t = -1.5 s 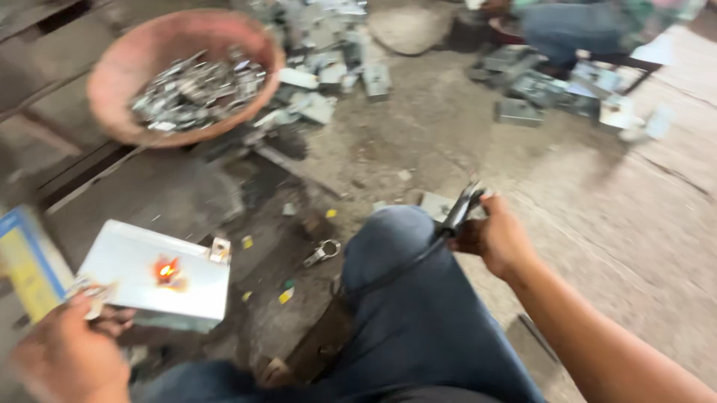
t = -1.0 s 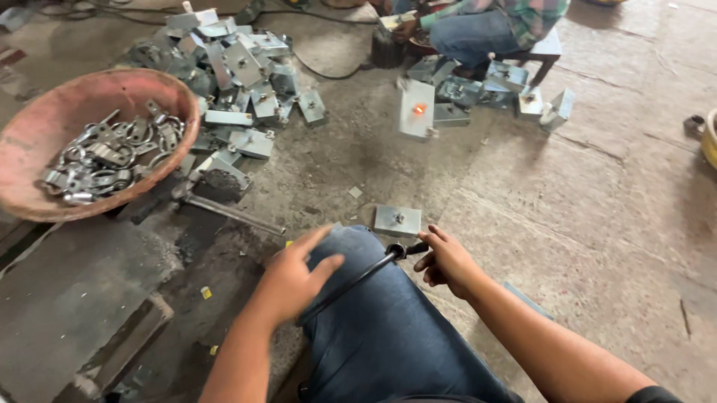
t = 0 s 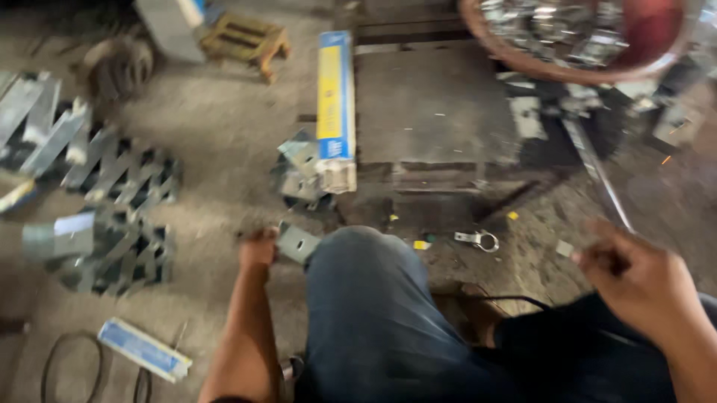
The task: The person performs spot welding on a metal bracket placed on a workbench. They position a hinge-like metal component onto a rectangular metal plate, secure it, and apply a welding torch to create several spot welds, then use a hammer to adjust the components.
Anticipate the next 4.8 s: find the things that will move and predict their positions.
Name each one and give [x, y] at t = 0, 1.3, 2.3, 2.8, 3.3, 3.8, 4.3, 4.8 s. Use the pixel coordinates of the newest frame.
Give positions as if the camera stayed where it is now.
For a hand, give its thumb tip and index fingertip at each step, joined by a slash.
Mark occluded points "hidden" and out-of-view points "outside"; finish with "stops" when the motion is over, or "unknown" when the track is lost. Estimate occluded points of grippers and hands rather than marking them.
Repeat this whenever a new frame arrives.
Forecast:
galvanized metal lock box: [297, 243] [251, 177] [437, 158] [449, 172] [443, 179] stops
metal ring latch with hinged tab: hidden hidden hidden [546, 4] [534, 4] [464, 117] [434, 139] [440, 146]
steel-handled hammer: [592, 162] [592, 162] [592, 162] [592, 162] [592, 162] [592, 162] [569, 142] [580, 133]
left hand: [275, 231]/[280, 235] [221, 170]/[223, 165] [439, 126]/[436, 113] [540, 25]/[531, 9] [540, 11]/[521, 6] [448, 81]/[452, 88] [433, 107]/[425, 106] [441, 116]/[436, 116]
right hand: [591, 251]/[601, 215] [523, 274]/[527, 242] [470, 181]/[472, 171] [477, 178]/[486, 163] [508, 170]/[516, 153] [518, 152]/[530, 132] [567, 181]/[595, 154] [588, 173]/[573, 182]

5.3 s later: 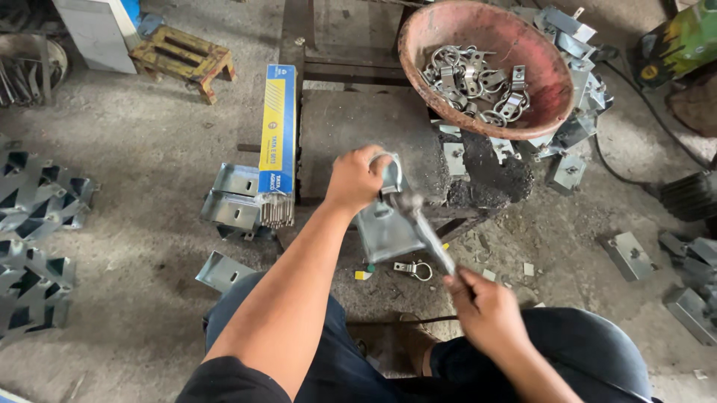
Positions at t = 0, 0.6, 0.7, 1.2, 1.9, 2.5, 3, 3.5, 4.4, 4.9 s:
galvanized metal lock box: [388, 227] [388, 227] [388, 227] [400, 206] [389, 164] [402, 152] stops
metal ring latch with hinged tab: [389, 179] [383, 181] [386, 181] [390, 189] [400, 156] [395, 143] [393, 137] [396, 138] [413, 135] [416, 130]
steel-handled hammer: [431, 241] [654, 292] [464, 217] [516, 178] [504, 180] [549, 179] stops
black welding electrode holder: hidden hidden hidden hidden hidden hidden hidden [625, 243] [437, 183] [438, 183]
left hand: [386, 158]/[382, 157] [375, 159]/[378, 152] [376, 158]/[379, 152] [374, 169]/[374, 156] [387, 195]/[374, 180] [388, 148]/[386, 140] [383, 140]/[384, 133] [379, 139]/[380, 133] [384, 135]/[384, 129] [384, 135]/[386, 129]
right hand: [477, 279]/[471, 284] [521, 268]/[512, 256] [467, 270]/[464, 263] [516, 228]/[525, 213] [500, 224]/[508, 201] [600, 246]/[611, 221] unknown

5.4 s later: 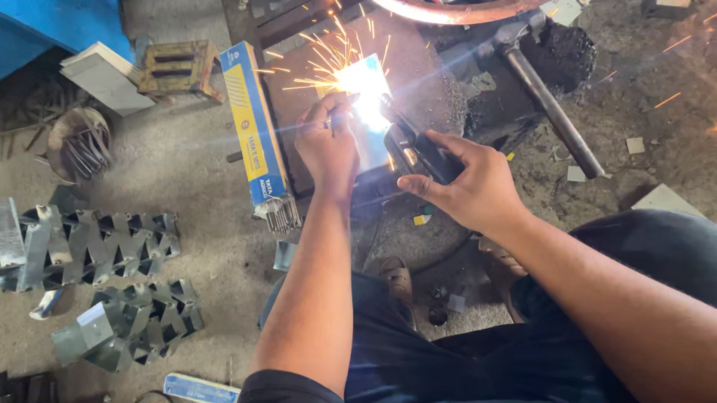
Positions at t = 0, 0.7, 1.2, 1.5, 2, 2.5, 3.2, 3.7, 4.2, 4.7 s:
galvanized metal lock box: [367, 112] [367, 112] [367, 112] [367, 112] [336, 132] [345, 134] [365, 137] [363, 129] stops
metal ring latch with hinged tab: hidden hidden [352, 123] [352, 123] [313, 126] [342, 120] [362, 131] [356, 119] stops
black welding electrode holder: [417, 143] [413, 146] [476, 109] [483, 109] [493, 112] [500, 107] [427, 150] [414, 145] [423, 150] [423, 153]
left hand: [344, 107]/[344, 99] [341, 104]/[342, 94] [323, 108]/[322, 100] [347, 166]/[291, 164] [362, 155]/[288, 166] [307, 186]/[369, 167] [331, 192]/[285, 129] [318, 182]/[275, 140] [271, 169]/[247, 153] [268, 172]/[248, 158]
right hand: [404, 189]/[434, 133] [401, 189]/[432, 132] [492, 107]/[474, 103] [493, 110]/[484, 90] [497, 107]/[490, 91] [505, 102]/[495, 90] [426, 185]/[440, 144] [415, 178]/[431, 143] [419, 181]/[427, 147] [420, 183]/[433, 148]

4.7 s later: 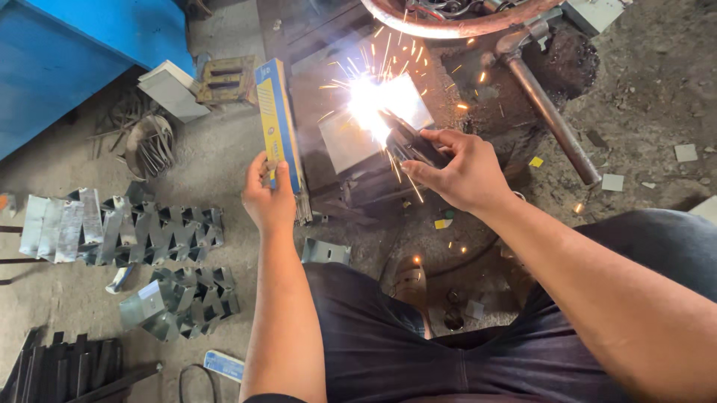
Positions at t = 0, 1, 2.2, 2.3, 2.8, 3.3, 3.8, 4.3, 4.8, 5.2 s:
black welding electrode holder: [414, 142] [496, 88] [536, 137] [528, 139] [502, 166] [478, 192] [478, 188] [496, 211] [494, 254] [470, 307]
welding electrode rod: hidden hidden hidden outside [177, 322] [298, 265] [312, 265] [353, 218] [361, 195] [410, 215]
left hand: [282, 165]/[266, 153] [291, 215]/[286, 218] [186, 371]/[186, 371] [119, 400]/[123, 396] [216, 296]/[225, 289] [316, 249]/[323, 241] [329, 250]/[341, 240] [311, 241]/[296, 237] [295, 197]/[284, 204] [462, 236]/[458, 222]
right hand: [409, 170]/[426, 138] [491, 120]/[481, 93] [511, 172]/[528, 147] [507, 177]/[525, 152] [488, 192]/[491, 185] [472, 219]/[470, 218] [473, 221]/[468, 204] [497, 241]/[476, 203] [496, 279]/[481, 230] [445, 342]/[468, 277]

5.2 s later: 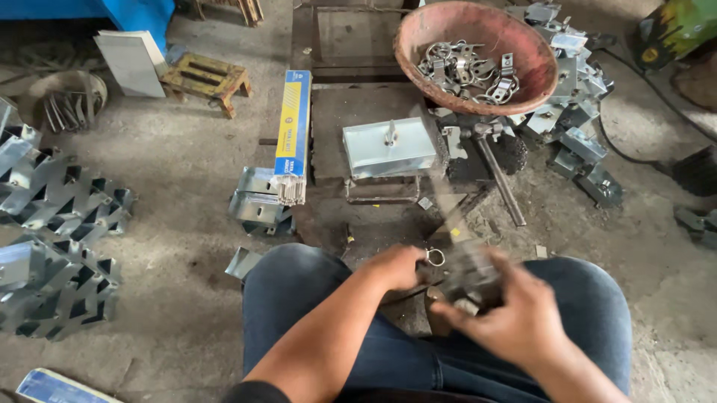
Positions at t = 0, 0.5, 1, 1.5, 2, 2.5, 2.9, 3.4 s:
black welding electrode holder: [470, 280] [407, 270] [392, 270] [450, 241] [425, 266] [404, 276] stops
welding electrode rod: [445, 201] [377, 190] [367, 197] [406, 171] [395, 196] [367, 195] [374, 199] [375, 198]
left hand: [428, 260]/[422, 251] [426, 278]/[425, 270] [430, 274]/[433, 269] [426, 276]/[422, 262] [424, 280]/[422, 267] [426, 274]/[425, 267] [425, 271]/[429, 267] [430, 273]/[434, 267]
right hand: [442, 309]/[472, 257] [394, 303]/[406, 241] [382, 304]/[394, 241] [406, 275]/[445, 244] [401, 290]/[428, 234] [391, 301]/[401, 241] stops

